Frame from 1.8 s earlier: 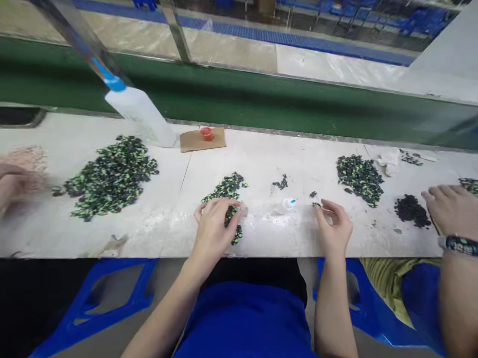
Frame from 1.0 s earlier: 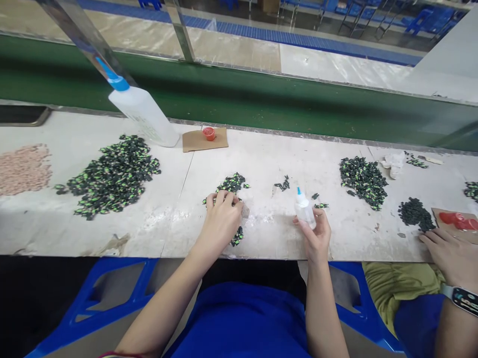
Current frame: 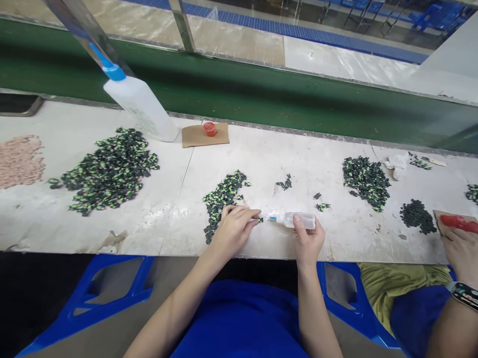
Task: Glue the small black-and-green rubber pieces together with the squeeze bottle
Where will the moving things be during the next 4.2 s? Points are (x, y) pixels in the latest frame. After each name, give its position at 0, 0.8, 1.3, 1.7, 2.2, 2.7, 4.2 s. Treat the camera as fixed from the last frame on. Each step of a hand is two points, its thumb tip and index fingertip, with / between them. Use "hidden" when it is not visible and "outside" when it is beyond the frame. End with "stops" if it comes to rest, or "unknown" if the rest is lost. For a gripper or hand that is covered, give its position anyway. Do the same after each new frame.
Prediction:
small clear squeeze bottle with blue tip: (296, 220) (291, 221) (292, 221) (291, 221) (305, 216) (281, 204) (281, 200)
right hand: (295, 214)/(296, 220) (291, 215)/(291, 222) (291, 215)/(291, 222) (292, 215)/(291, 223) (304, 215)/(305, 218) (271, 218)/(285, 199) (304, 219)/(302, 218)

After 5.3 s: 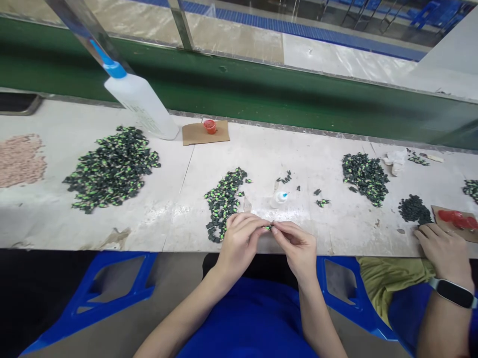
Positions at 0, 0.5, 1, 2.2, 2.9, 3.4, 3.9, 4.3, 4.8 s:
small clear squeeze bottle with blue tip: (281, 197) (281, 197) (281, 197) (291, 199) (292, 212) (288, 210) (291, 210) (289, 211) (298, 204)
left hand: (264, 224)/(271, 226) (264, 227)/(272, 231) (260, 227)/(271, 233) (242, 195)/(249, 199) (256, 212)/(261, 208) stops
right hand: (273, 231)/(271, 226) (272, 233)/(273, 225) (269, 236)/(275, 225) (279, 203)/(288, 199) (293, 206)/(294, 216) (289, 206)/(289, 216) (292, 205)/(292, 216) (290, 206)/(291, 217) (293, 209)/(302, 209)

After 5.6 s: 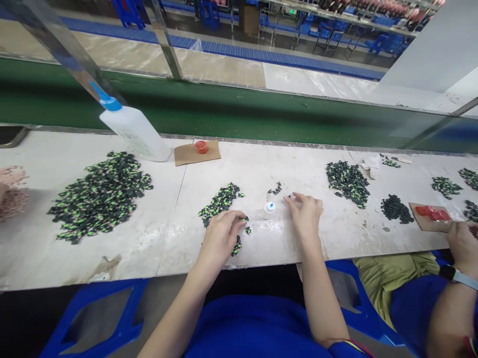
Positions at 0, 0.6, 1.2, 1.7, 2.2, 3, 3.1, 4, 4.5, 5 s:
small clear squeeze bottle with blue tip: (270, 208) (270, 208) (270, 208) (270, 208) (270, 208) (270, 208) (270, 208) (291, 222) (282, 222) (283, 222)
small black-and-green rubber piece: (246, 219) (253, 224) (259, 232) (261, 236) (264, 241) hidden hidden hidden hidden hidden
tiny black rubber piece: hidden (283, 210) (262, 230) (263, 234) (265, 239) hidden hidden hidden hidden hidden
left hand: (241, 220)/(245, 220) (250, 227)/(254, 225) (256, 233)/(263, 231) (258, 238)/(264, 235) (260, 242)/(265, 241) (242, 229)/(247, 225) (248, 230)/(249, 229) (251, 228)/(253, 227) stops
right hand: (288, 197)/(291, 195) (286, 217)/(280, 212) (264, 233)/(262, 231) (265, 238)/(269, 225) (266, 245)/(272, 229) (298, 216)/(302, 205) (280, 220)/(286, 204) (292, 218)/(292, 225) (281, 220)/(284, 230) (283, 220)/(285, 230)

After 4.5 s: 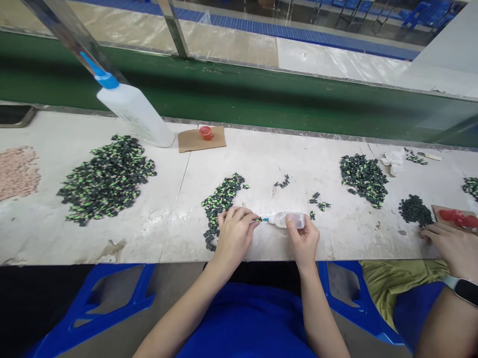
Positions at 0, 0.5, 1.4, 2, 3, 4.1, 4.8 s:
small clear squeeze bottle with blue tip: (288, 220) (289, 220) (287, 208) (266, 205) stops
small black-and-green rubber piece: (258, 219) (259, 220) (260, 219) (244, 219) (254, 228) (265, 236) (270, 238)
tiny black rubber piece: hidden hidden hidden (284, 183) (259, 226) (268, 234) (271, 235)
left hand: (255, 220)/(258, 221) (254, 220)/(258, 221) (256, 220)/(262, 221) (239, 220)/(246, 217) (248, 227)/(258, 222) (261, 239)/(267, 231) (265, 240)/(270, 230)
right hand: (287, 217)/(289, 227) (289, 217)/(290, 227) (280, 215)/(297, 214) (285, 183)/(286, 183) (261, 228)/(258, 225) (270, 239)/(276, 233) (274, 237)/(277, 230)

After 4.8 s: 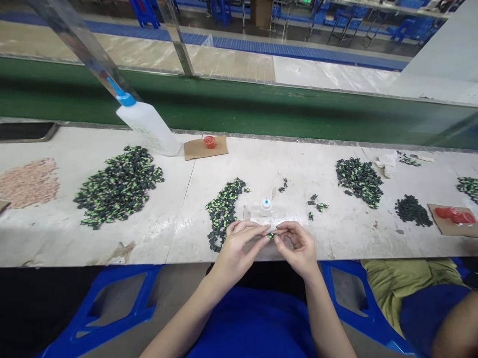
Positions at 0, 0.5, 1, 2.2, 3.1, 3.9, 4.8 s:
small clear squeeze bottle with blue tip: (266, 205) (266, 205) (281, 211) (282, 217) (282, 217) (260, 200) (259, 199)
left hand: (265, 238)/(271, 230) (239, 209)/(243, 211) (246, 189)/(252, 192) (253, 222)/(254, 218) (252, 221)/(253, 219) (251, 223)/(256, 223) (248, 229)/(254, 226)
right hand: (275, 235)/(277, 229) (264, 215)/(276, 199) (274, 221)/(283, 216) (281, 213)/(282, 221) (282, 213)/(284, 222) (251, 208)/(265, 198) (291, 188)/(290, 189)

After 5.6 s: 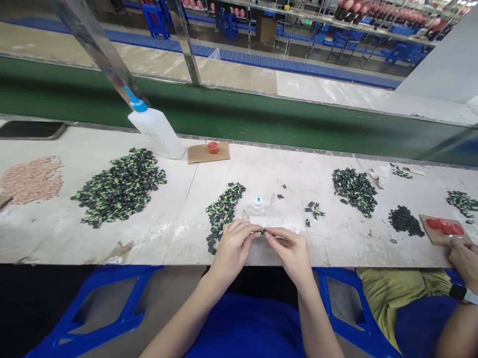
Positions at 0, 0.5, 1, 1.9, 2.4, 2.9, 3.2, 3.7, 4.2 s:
small clear squeeze bottle with blue tip: (258, 204) (258, 204) (258, 204) (258, 204) (264, 205) (300, 217) (291, 221) (285, 221) (283, 220)
small black-and-green rubber piece: (263, 232) (267, 236) (270, 238) (308, 219) hidden hidden hidden hidden hidden
left hand: (255, 232)/(264, 232) (263, 238)/(269, 236) (267, 240)/(271, 238) (239, 220)/(242, 217) (236, 226)/(244, 230) (257, 223)/(261, 223) (249, 217)/(252, 216) (253, 221)/(257, 217) (253, 221)/(257, 218)
right hand: (265, 235)/(261, 232) (266, 240)/(271, 229) (271, 243)/(274, 233) (294, 216)/(299, 210) (256, 213)/(265, 206) (305, 217)/(301, 224) (291, 217)/(291, 227) (282, 219)/(282, 224) (281, 217)/(283, 229)

